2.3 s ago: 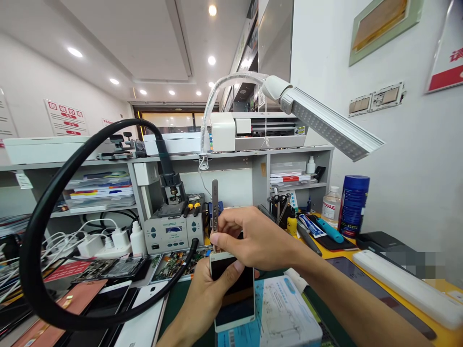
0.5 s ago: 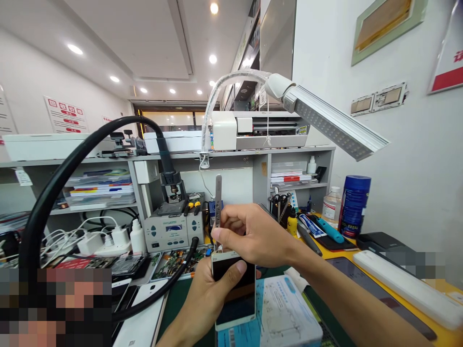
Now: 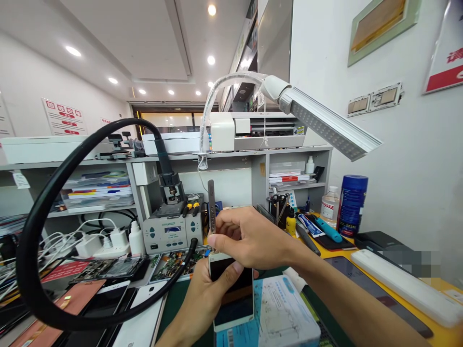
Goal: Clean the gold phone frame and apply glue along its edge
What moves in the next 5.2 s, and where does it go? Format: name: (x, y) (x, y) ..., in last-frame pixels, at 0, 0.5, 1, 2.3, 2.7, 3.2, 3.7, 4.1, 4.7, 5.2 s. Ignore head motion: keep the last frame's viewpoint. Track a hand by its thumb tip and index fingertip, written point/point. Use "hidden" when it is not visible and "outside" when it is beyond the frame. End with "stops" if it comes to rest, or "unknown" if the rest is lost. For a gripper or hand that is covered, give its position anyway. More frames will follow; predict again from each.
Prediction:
gold and white smartphone: (232, 290) (232, 290) (232, 290) (232, 289) (232, 289) (229, 285) (226, 281) (227, 282) (228, 285) (228, 290)
metal tweezers: (213, 214) (212, 214) (213, 212) (257, 204) (254, 207) (292, 239) (285, 263) (283, 260) (285, 269) (282, 273)
left hand: (246, 261)/(255, 268) (246, 260)/(257, 267) (245, 261)/(255, 265) (242, 259)/(248, 255) (244, 258)/(250, 259) (238, 257)/(239, 248) (236, 258)/(236, 244) (237, 258)/(236, 243) (240, 259)/(239, 246) (237, 257)/(235, 248)
right hand: (211, 240)/(222, 246) (211, 240)/(225, 246) (210, 238)/(223, 246) (244, 213)/(245, 222) (243, 222)/(244, 231) (255, 237)/(250, 231) (249, 251)/(246, 247) (248, 249)/(244, 247) (249, 251)/(238, 247) (246, 255)/(236, 250)

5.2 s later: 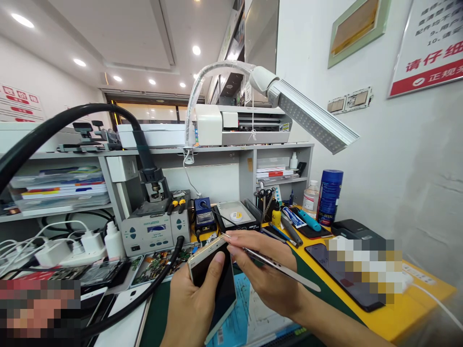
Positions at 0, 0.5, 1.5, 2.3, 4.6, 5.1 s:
metal tweezers: (271, 262) (271, 261) (279, 258) (284, 271) hidden (303, 291)
left hand: (226, 251)/(224, 242) (225, 251)/(224, 242) (225, 271)/(231, 248) (223, 275)/(230, 250) unknown
right hand: (235, 248)/(225, 243) (235, 248)/(226, 244) (246, 253)/(243, 245) (242, 261)/(237, 253) (292, 204)/(292, 200) unknown

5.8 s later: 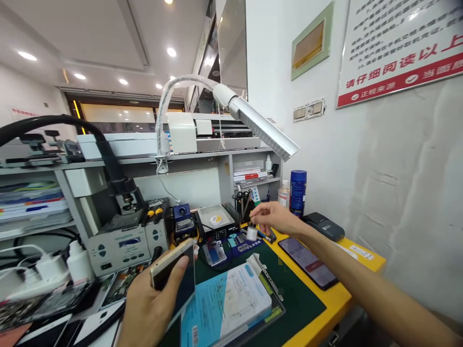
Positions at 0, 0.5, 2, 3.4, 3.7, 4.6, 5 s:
gold and white smartphone: (177, 281) (164, 280) (181, 303) (181, 316) (180, 320) (190, 295) (186, 303)
small glue bottle with black cap: (252, 230) (209, 293) (223, 286) (221, 268) (218, 270) (220, 262) (221, 265)
left hand: (187, 258)/(186, 252) (171, 251)/(173, 253) (193, 316)/(191, 281) (229, 277)/(218, 282) (228, 282)/(223, 280) (232, 271)/(229, 270) (228, 277)/(219, 277)
right hand: (250, 219)/(250, 219) (207, 291)/(208, 281) (221, 283)/(219, 275) (215, 263)/(215, 260) (215, 270)/(215, 268) (221, 261)/(221, 258) (218, 267)/(218, 263)

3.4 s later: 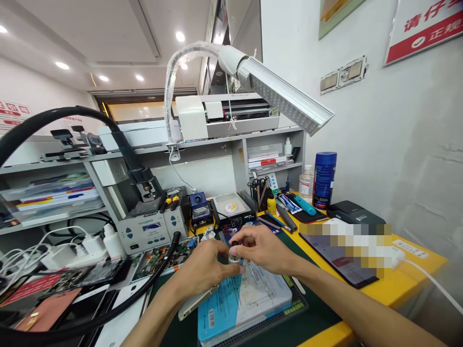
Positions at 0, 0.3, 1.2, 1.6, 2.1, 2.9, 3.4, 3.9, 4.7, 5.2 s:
gold and white smartphone: (197, 299) (196, 302) (206, 280) (201, 286) (199, 273) (203, 262) (195, 258) stops
small glue bottle with black cap: (234, 256) (232, 258) (234, 250) (235, 253) (235, 266) (236, 267) (229, 263) (231, 262) (238, 261) (237, 256)
left hand: (243, 267)/(232, 270) (242, 272)/(238, 269) (247, 260)/(244, 259) (242, 266)/(234, 265) (213, 250)/(216, 248) (211, 255)/(206, 251) (238, 271)/(231, 272) (239, 268)/(235, 273) (241, 266)/(238, 274) (236, 260)/(229, 271)
right hand: (228, 251)/(228, 249) (228, 258)/(229, 256) (235, 249)/(235, 247) (232, 256)/(232, 251) (228, 262)/(229, 256) (228, 265)/(230, 258) (226, 263)/(231, 256) (229, 260)/(241, 260) (231, 267)/(244, 261) (228, 262)/(243, 256)

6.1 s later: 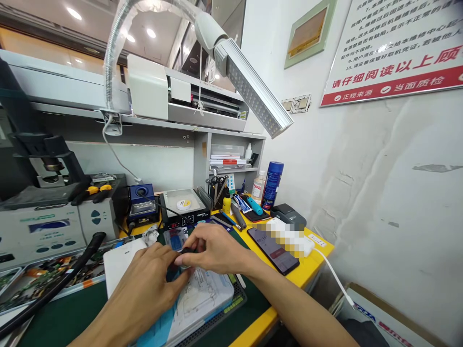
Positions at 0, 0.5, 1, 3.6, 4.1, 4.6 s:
small glue bottle with black cap: (184, 258) (185, 258) (186, 259) (193, 258) stops
right hand: (173, 268)/(184, 254) (179, 262)/(178, 251) (181, 265)/(178, 242) (180, 271)/(180, 253) (182, 269)/(181, 253) (180, 269)/(183, 255)

